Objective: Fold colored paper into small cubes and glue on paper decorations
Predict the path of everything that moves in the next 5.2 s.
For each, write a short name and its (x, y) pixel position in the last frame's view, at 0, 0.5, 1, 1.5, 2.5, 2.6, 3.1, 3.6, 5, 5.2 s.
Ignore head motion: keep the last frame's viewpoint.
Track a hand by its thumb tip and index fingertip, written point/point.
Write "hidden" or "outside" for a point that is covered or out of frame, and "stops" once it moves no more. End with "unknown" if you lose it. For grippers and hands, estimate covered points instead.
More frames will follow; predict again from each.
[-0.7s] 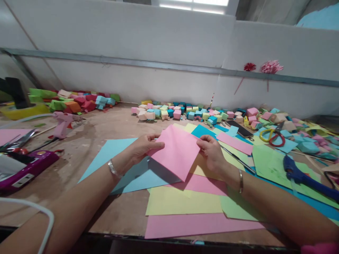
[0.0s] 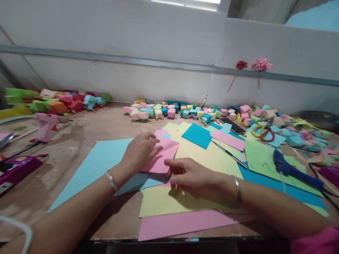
pink square paper sheet: (163, 155) (165, 148) (165, 148) (165, 148) (165, 148) (165, 148) (165, 148) (165, 148) (161, 142) (164, 145)
thin metal knife: (229, 154) (228, 151) (221, 126) (186, 136) (183, 140) (183, 140) (183, 140) (182, 140) (187, 147) (186, 148)
left hand: (161, 146)/(159, 145) (166, 158)/(164, 139) (166, 159)/(160, 130) (162, 156)/(155, 128) (163, 157)/(155, 129) (163, 157)/(156, 129) (163, 157)/(156, 130) (163, 157)/(156, 130) (167, 155)/(172, 156) (168, 154)/(169, 153)
right hand: (172, 185)/(159, 175) (223, 148)/(219, 145) (225, 133)/(219, 136) (191, 142)/(186, 139) (192, 142)/(186, 141) (192, 142)/(186, 141) (191, 142)/(186, 140) (191, 142)/(185, 139) (190, 146)/(183, 146) (191, 147)/(184, 148)

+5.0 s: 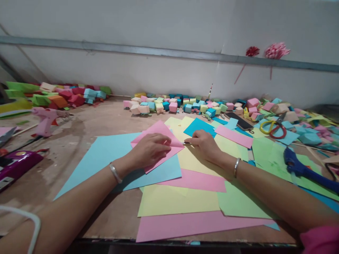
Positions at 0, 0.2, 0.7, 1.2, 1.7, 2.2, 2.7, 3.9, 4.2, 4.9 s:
pink square paper sheet: (159, 140) (162, 144) (161, 144) (161, 145) (162, 145) (162, 146) (165, 143) (168, 143) (168, 144) (170, 145)
thin metal knife: (189, 144) (188, 145) (190, 146) (191, 148) (189, 151) (186, 153) (185, 152) (184, 156) (182, 158) (181, 161)
left hand: (168, 152)/(173, 153) (168, 151)/(170, 150) (168, 152)/(176, 146) unknown
right hand: (192, 142)/(185, 143) (193, 144)/(186, 144) (194, 146)/(187, 147) (199, 148)/(189, 149) (197, 149)/(186, 151) (192, 153)/(181, 156) (189, 153)/(182, 155) (190, 159)/(186, 162) (186, 160)/(184, 165) (186, 161)/(181, 165)

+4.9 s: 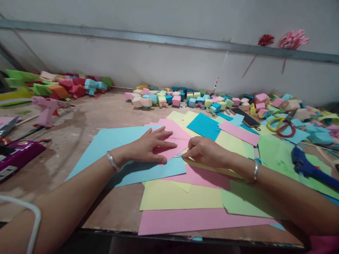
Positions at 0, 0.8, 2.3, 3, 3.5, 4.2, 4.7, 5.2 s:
pink square paper sheet: (173, 140) (173, 141) (174, 141) (175, 142) (172, 140) (169, 146) (175, 160) (166, 159)
pink square paper sheet: hidden hidden hidden hidden hidden (175, 152) (180, 163) (171, 162)
thin metal knife: (184, 156) (181, 160) (190, 155) (170, 185) (240, 136) (237, 142) stops
left hand: (168, 162)/(176, 147) (172, 156)/(181, 147) (172, 156)/(178, 149) unknown
right hand: (188, 157)/(183, 161) (185, 163)/(181, 165) (206, 154)/(192, 160) (182, 180)/(174, 186) (237, 132)/(232, 128) (188, 137)/(189, 140) (189, 133)/(188, 135) (187, 136)/(187, 138)

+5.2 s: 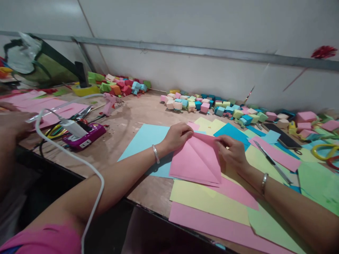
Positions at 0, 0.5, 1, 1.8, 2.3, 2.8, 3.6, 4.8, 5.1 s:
pink square paper sheet: (196, 159) (198, 161) (198, 162) (198, 157) (188, 146) (166, 137) (160, 133) stops
pink square paper sheet: (197, 163) (198, 165) (198, 165) (198, 160) (211, 154) (205, 138) (201, 133) stops
left hand: (191, 134)/(193, 137) (191, 137)/(194, 139) (191, 138)/(194, 140) (189, 135)/(191, 137) (182, 128)/(184, 131) (162, 121)/(163, 121) (191, 129)/(193, 124) (189, 145)/(201, 131) (190, 145)/(199, 146)
right hand: (217, 142)/(215, 144) (219, 140)/(216, 142) (218, 142)/(214, 142) (222, 139)/(216, 135) (226, 134)/(223, 131) (230, 132)/(226, 130) (232, 132)/(226, 130) (219, 142)/(219, 146) (220, 137)/(222, 142)

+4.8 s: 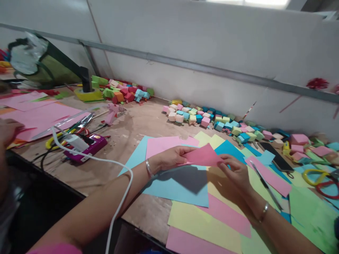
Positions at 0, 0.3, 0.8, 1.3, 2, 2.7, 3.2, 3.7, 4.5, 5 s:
pink square paper sheet: (203, 157) (204, 155) (201, 159) (200, 158) (208, 172) (209, 178) (219, 167) (220, 165) (219, 166) (215, 170)
left hand: (191, 167)/(203, 153) (192, 165)/(199, 167) (199, 165)/(200, 149) (194, 155)/(195, 154) (202, 167)/(203, 162) (201, 171)/(204, 170) (199, 163)/(195, 168) (200, 163)/(197, 167) (202, 164)/(196, 173) (204, 170)/(199, 172)
right hand: (219, 164)/(218, 168) (221, 160)/(221, 164) (218, 161)/(221, 168) (213, 167)/(212, 156) (218, 164)/(214, 166) (216, 165)/(213, 167) (230, 156)/(227, 157) (232, 153)/(229, 155) (230, 153)/(228, 156) (225, 158)/(223, 161)

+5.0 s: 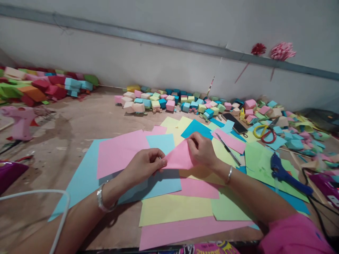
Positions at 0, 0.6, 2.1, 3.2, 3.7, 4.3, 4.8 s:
pink square paper sheet: (181, 157) (172, 187) (161, 152) (171, 171) (179, 156) (179, 154) (177, 158)
left hand: (168, 162)/(164, 165) (172, 172)/(167, 177) (155, 143)/(152, 147) (170, 166)/(171, 163) (167, 161)/(168, 155) (167, 160)/(164, 152) (164, 161)/(163, 159)
right hand: (190, 141)/(189, 144) (178, 161)/(178, 165) (189, 139)/(190, 138) (180, 148)/(178, 153) (187, 138)/(187, 143) (187, 138)/(186, 141) (185, 143)/(185, 146)

